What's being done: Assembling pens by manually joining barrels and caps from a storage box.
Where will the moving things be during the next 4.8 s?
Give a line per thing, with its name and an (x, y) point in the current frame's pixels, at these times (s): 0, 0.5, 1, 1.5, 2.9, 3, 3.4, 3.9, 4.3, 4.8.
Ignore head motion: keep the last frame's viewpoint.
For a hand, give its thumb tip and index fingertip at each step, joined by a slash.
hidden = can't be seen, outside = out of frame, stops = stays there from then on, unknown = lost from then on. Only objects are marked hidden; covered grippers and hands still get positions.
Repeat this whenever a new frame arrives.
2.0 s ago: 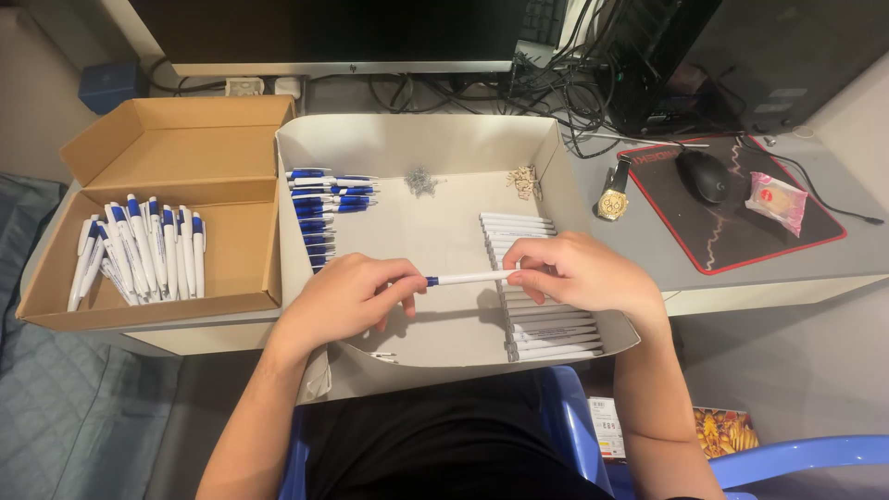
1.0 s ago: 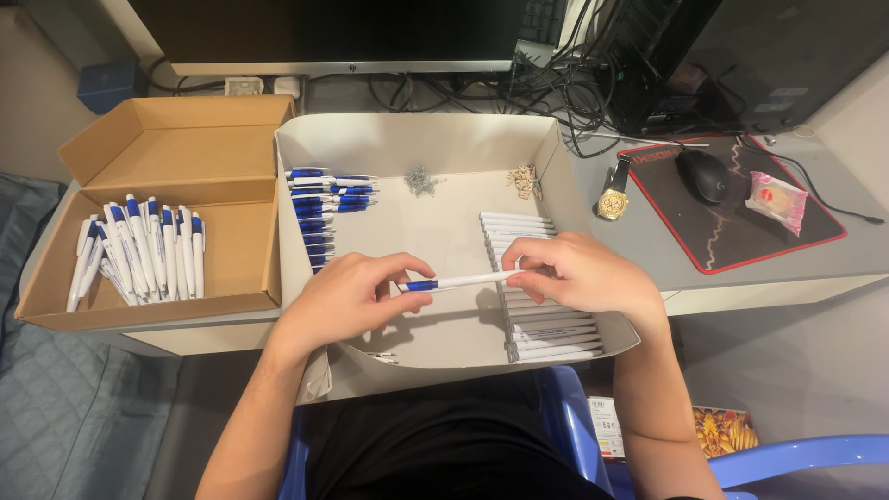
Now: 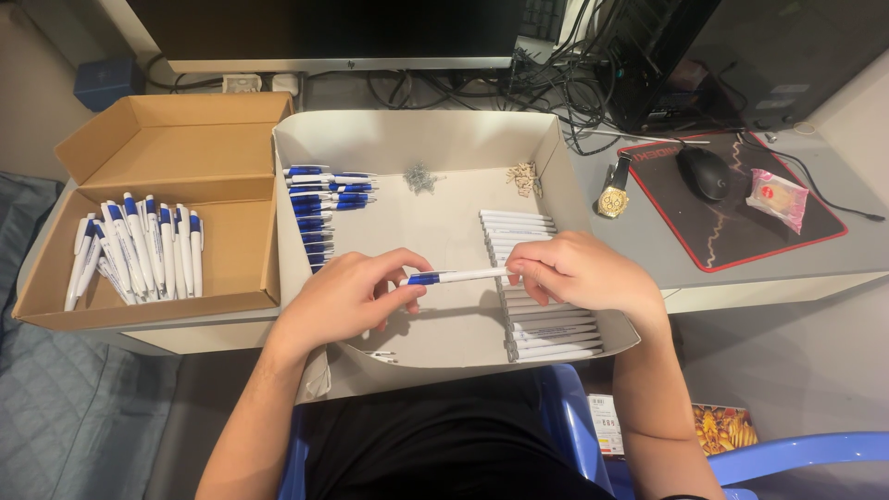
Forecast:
white pen barrel: (481, 274) (480, 275) (481, 277) (481, 281) (478, 276) (478, 273) (477, 267) (481, 246) (483, 237) (481, 246)
blue and white pen cap: (420, 279) (421, 279) (427, 281) (429, 287) (417, 286) (414, 282) (411, 274) (388, 236) (372, 224) (370, 228)
left hand: (412, 291)/(428, 277) (413, 286)/(427, 291) (411, 280)/(421, 299) (410, 287)/(426, 298) (411, 299)/(419, 291) (412, 310)/(416, 277) (397, 284)/(405, 278) (375, 249)/(383, 238) (362, 234)/(364, 224) (349, 226)/(355, 214)
right hand: (516, 260)/(524, 287) (518, 270)/(512, 279) (517, 279)/(510, 278) (523, 278)/(515, 284) (511, 273)/(510, 278) (512, 270)/(510, 279) (516, 264)/(510, 273) (519, 254)/(505, 263) stops

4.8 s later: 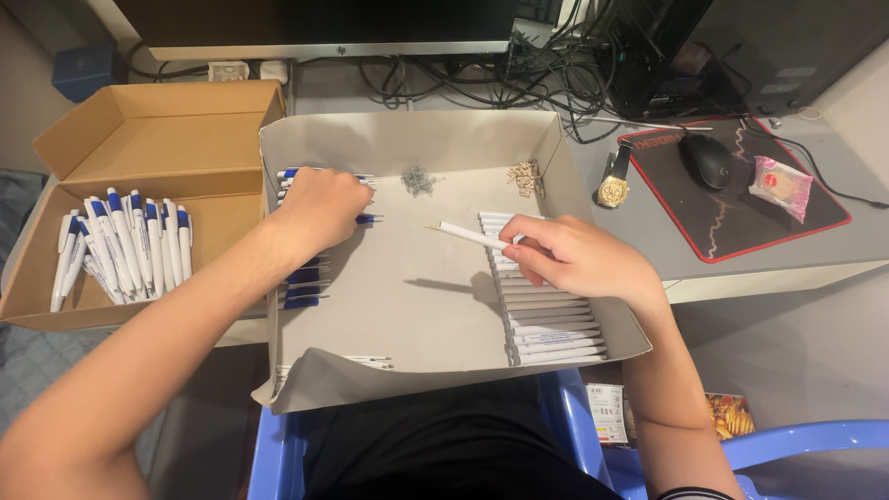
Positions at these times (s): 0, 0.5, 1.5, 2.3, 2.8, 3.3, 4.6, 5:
white pen barrel: (478, 237) (477, 243) (475, 247) (472, 253) (474, 248) (481, 232) (459, 156) (488, 181)
blue and white pen cap: (364, 219) (362, 217) hidden hidden hidden hidden (344, 215) (344, 215)
thin white ink refill: (432, 226) (431, 236) (428, 242) (421, 241) (416, 239) (396, 230) (367, 343) (347, 353)
left hand: (343, 217)/(349, 205) (342, 213)/(352, 205) (337, 208)/(342, 212) (424, 252)/(418, 255) (382, 237)/(380, 246) (344, 238)/(346, 243) (329, 329)/(325, 328) (301, 338)/(307, 339)
right hand: (517, 248)/(501, 256) (515, 251)/(502, 258) (512, 255)/(503, 260) (506, 257)/(498, 262) (508, 256)/(498, 257) (516, 242)/(498, 244) (476, 155)/(477, 158) (512, 169)/(502, 172)

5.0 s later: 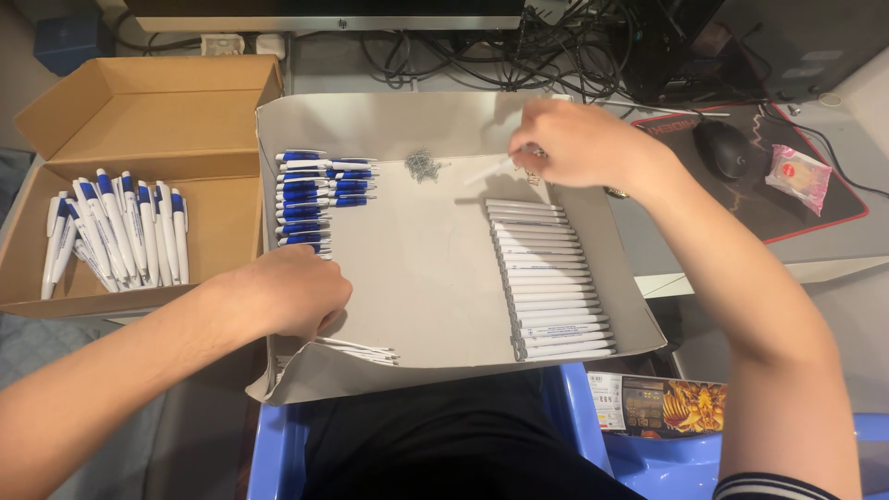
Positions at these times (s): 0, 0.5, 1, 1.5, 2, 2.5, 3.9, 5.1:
white pen barrel: (497, 168) (521, 253) (541, 292) (540, 304) hidden hidden hidden hidden
left hand: (302, 328)/(308, 329) (334, 311)/(338, 315) (360, 348)/(355, 356) (403, 279)/(396, 280) (518, 159)/(511, 167) (604, 141)/(585, 150) (374, 215)/(385, 208) (197, 235)/(168, 249)
right hand: (523, 156)/(512, 159) (548, 252)/(539, 250) (565, 290)/(563, 286) (563, 302)/(561, 298) (562, 311)/(563, 307) (539, 299)/(568, 300) (581, 346)/(572, 342) (535, 329)/(537, 327)

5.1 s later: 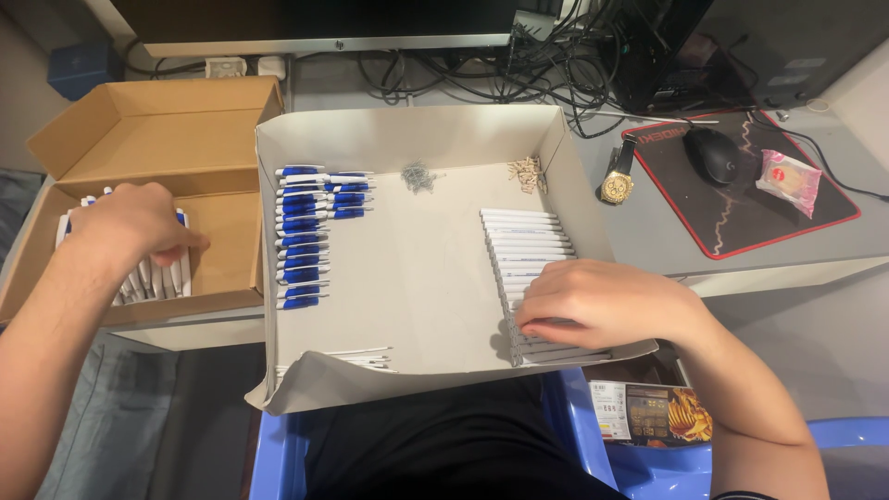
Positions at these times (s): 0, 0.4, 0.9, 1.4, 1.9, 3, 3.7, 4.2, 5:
white pen with blue cap: (185, 258) (185, 256) (185, 257) (206, 255) (216, 254) (173, 196) (460, 280) (467, 282) (459, 280)
left hand: (197, 247)/(168, 261) (195, 242)/(176, 207) (199, 244)/(180, 214) (198, 257)/(191, 222) (199, 239)/(218, 237) (158, 177)/(150, 161) (429, 285)/(431, 282) (415, 305)/(431, 274) (397, 293)/(411, 295)
right hand: (525, 331)/(528, 329) (527, 330)/(525, 330) (525, 331)/(524, 331) (526, 333)/(527, 333) (526, 331)/(524, 333) (528, 330)/(522, 329) (516, 307)/(512, 282) (525, 276)/(529, 291) (526, 260)/(541, 290)

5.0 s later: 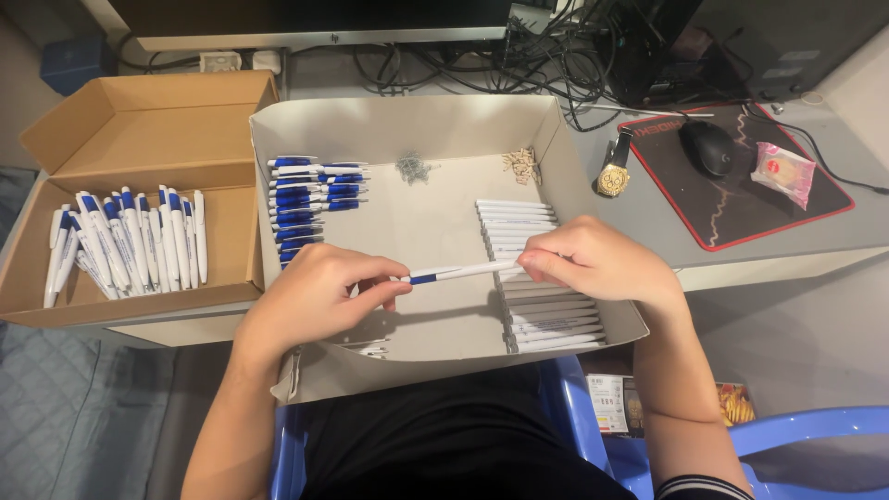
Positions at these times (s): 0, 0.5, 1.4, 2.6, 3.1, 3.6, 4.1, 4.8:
left hand: (395, 286)/(410, 289) (396, 285)/(419, 288) (400, 286)/(419, 298) (406, 283)/(430, 260) (411, 287)/(433, 271) (404, 283)/(418, 269) (402, 284)/(416, 279) (399, 283)/(417, 282)
right hand: (525, 253)/(539, 283) (524, 256)/(542, 281) (519, 258)/(534, 279) (517, 252)/(537, 278) (519, 250)/(535, 275) (522, 255)/(541, 282) (523, 253)/(534, 278) (522, 256)/(521, 277)

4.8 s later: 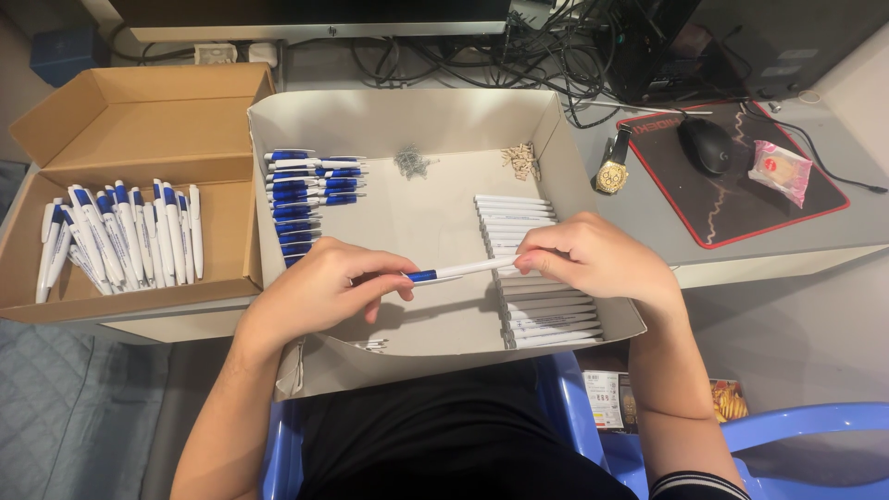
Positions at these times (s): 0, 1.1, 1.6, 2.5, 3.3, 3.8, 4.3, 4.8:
left hand: (399, 280)/(416, 279) (402, 274)/(423, 263) (402, 283)/(416, 268) (395, 277)/(418, 277) (406, 283)/(423, 266) (403, 282)/(421, 258) (399, 278)/(419, 268) (399, 272)/(417, 275)

